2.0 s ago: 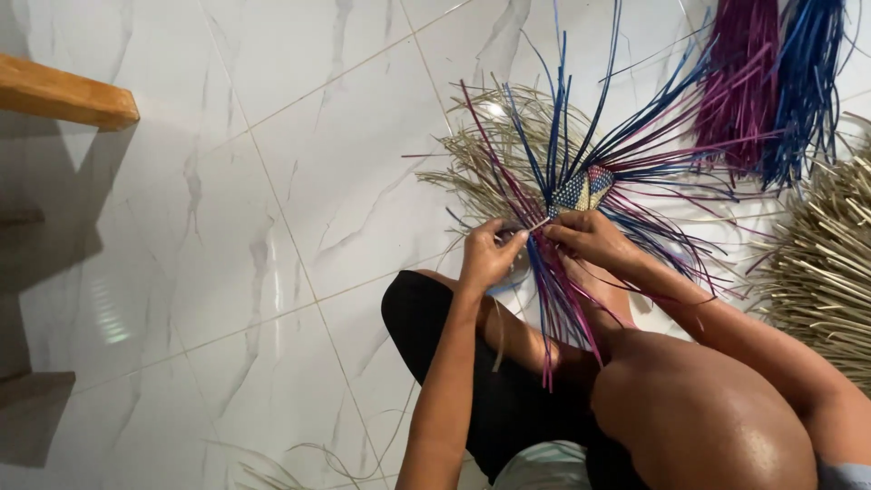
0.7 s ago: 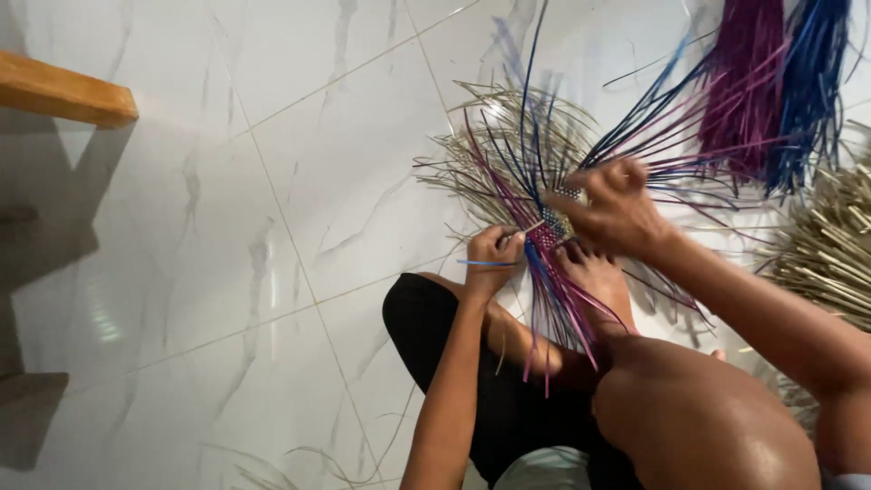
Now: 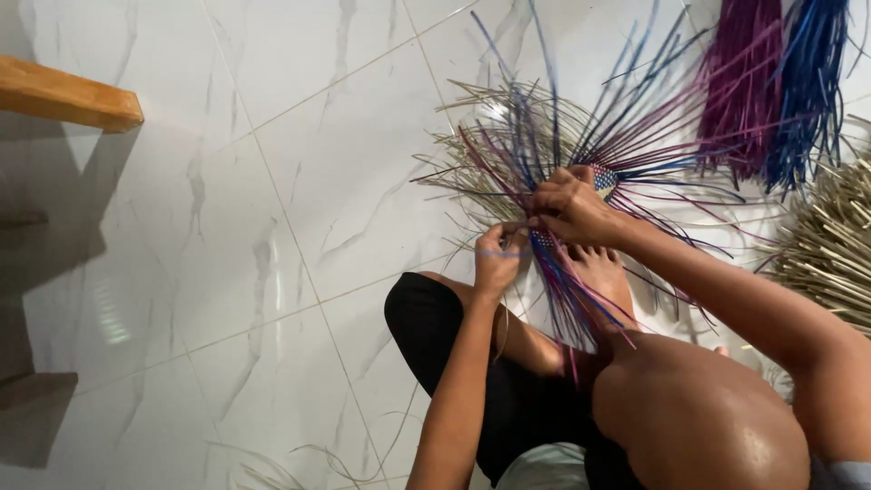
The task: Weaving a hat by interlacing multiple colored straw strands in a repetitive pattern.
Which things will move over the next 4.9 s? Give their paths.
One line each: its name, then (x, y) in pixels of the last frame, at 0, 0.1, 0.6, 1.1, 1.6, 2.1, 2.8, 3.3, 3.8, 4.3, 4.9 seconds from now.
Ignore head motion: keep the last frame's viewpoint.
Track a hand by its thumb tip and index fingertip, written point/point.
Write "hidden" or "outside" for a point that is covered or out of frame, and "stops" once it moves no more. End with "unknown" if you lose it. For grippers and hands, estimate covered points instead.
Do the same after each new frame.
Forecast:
left hand: (527, 232)/(526, 231) (529, 231)/(530, 229) (529, 225)/(516, 229) (526, 227)/(523, 226) (526, 224)/(527, 224) (527, 221)/(526, 218) (535, 221)/(536, 224) (533, 222)/(532, 228) (541, 222)/(535, 229) (535, 214)/(531, 230) (541, 216)/(542, 217)
right hand: (531, 222)/(535, 216) (541, 229)/(545, 221) (530, 218)/(538, 211) (525, 225)/(532, 209) (540, 229)/(538, 229) (533, 226)/(545, 221) (551, 229)/(548, 229) (545, 229)/(554, 225) (536, 212)/(548, 203) (550, 250)/(556, 246) (551, 211)/(551, 205)

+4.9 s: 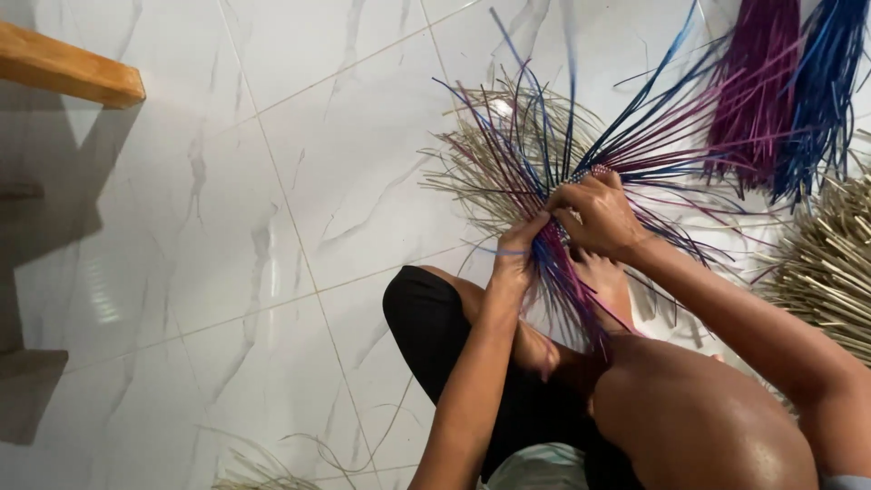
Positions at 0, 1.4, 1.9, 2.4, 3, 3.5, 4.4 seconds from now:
right hand: (556, 213)/(557, 207) (557, 221)/(553, 214) (556, 223)/(566, 218) (633, 245)/(643, 195) (638, 219)/(637, 207) (547, 220)/(548, 212) (543, 233)/(541, 232)

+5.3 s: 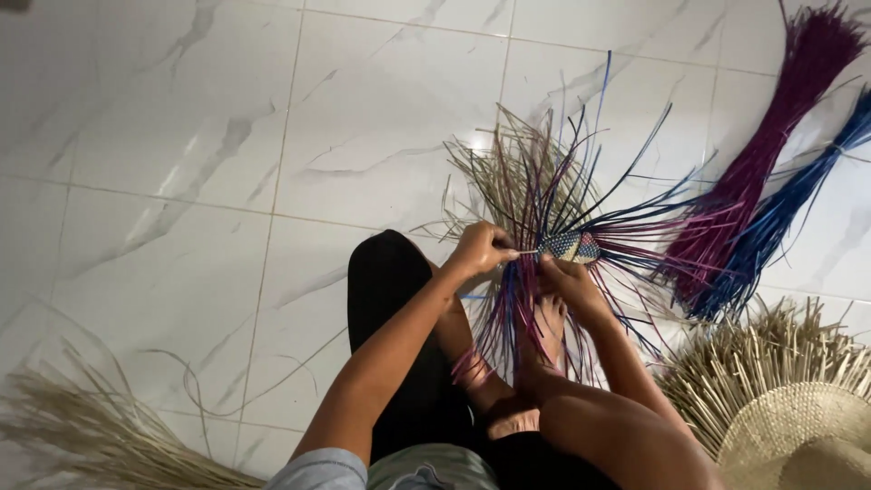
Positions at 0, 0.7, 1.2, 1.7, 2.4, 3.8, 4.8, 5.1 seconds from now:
left hand: (517, 258)/(513, 251) (517, 257)/(517, 251) (515, 254)/(516, 251) (518, 253)/(512, 250) (527, 247)/(527, 242) (530, 253)/(531, 248) (538, 254)/(531, 251) (534, 253)/(527, 260)
right hand: (540, 258)/(533, 265) (556, 256)/(554, 253) (520, 248)/(532, 246) (528, 244)/(532, 241) (533, 246)/(540, 242) (536, 261)/(538, 261) (541, 248)/(549, 240) (542, 244)/(553, 242)

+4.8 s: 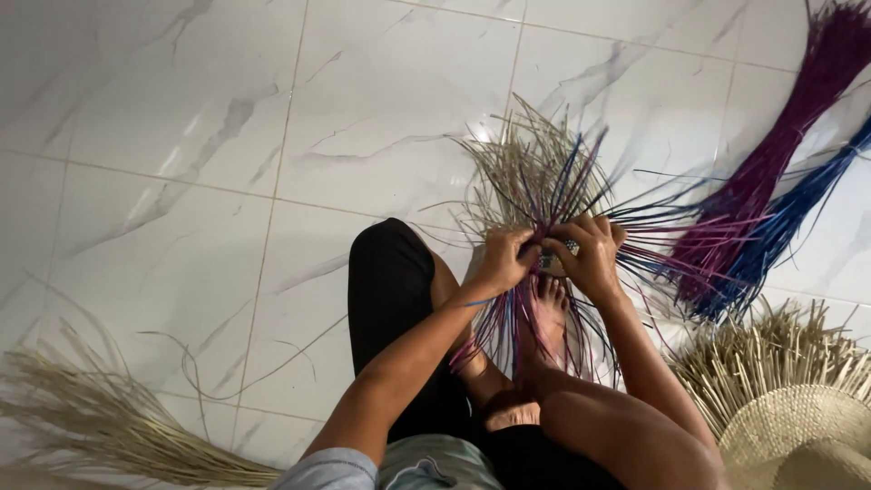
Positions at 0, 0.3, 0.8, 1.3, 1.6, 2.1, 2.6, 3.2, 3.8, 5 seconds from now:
left hand: (540, 249)/(534, 246) (538, 249)/(530, 256) (547, 244)/(535, 253) (546, 254)/(539, 243) (545, 246)/(526, 265) (535, 264)/(527, 250) (520, 250)/(514, 245) (521, 253)/(517, 246) (521, 250)/(520, 248) (521, 245)/(516, 243)
right hand: (545, 243)/(553, 235) (545, 239)/(557, 237) (554, 266)/(551, 263) (544, 253)/(543, 248) (538, 260)/(540, 250) (555, 253)/(561, 259) (538, 260)/(534, 269) (543, 262)/(538, 272) (531, 256)/(528, 248) (522, 239)/(541, 234)

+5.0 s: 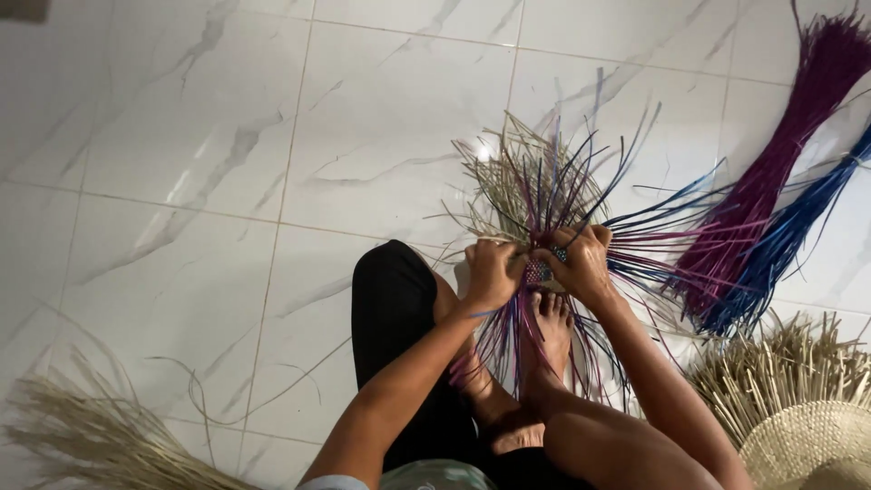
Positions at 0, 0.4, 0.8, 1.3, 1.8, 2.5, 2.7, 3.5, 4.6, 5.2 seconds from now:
left hand: (527, 258)/(523, 256) (535, 254)/(534, 253) (533, 261)/(535, 255) (537, 255)/(536, 256) (540, 261)/(542, 259) (534, 255)/(532, 254) (535, 258)/(533, 254) (543, 260)/(542, 257) (544, 262)/(536, 267) (553, 266)/(539, 262)
right hand: (527, 254)/(547, 248) (540, 270)/(539, 269) (541, 251)/(558, 252) (541, 270)/(545, 265) (544, 258)/(551, 254) (538, 258)/(550, 254) (545, 267)/(539, 265) (555, 244)/(555, 249) (549, 247)/(562, 248) (559, 264)/(555, 255)

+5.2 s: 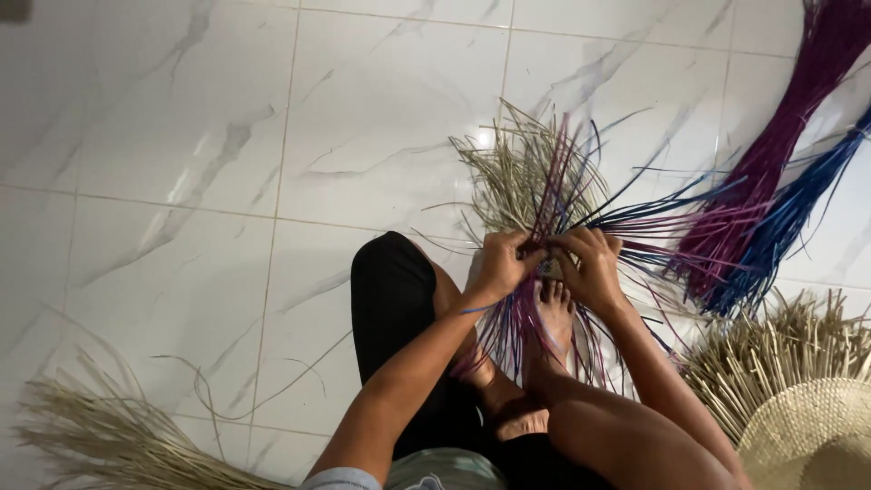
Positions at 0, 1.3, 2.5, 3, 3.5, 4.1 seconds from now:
left hand: (548, 254)/(534, 250) (515, 252)/(512, 246) (519, 243)/(518, 240) (523, 242)/(526, 241) (527, 245)/(530, 239) (535, 242)/(532, 238)
right hand: (555, 252)/(551, 243) (538, 272)/(537, 250) (528, 236)/(536, 234) (524, 238)/(545, 231) (535, 245)/(544, 244) (545, 241)/(552, 252)

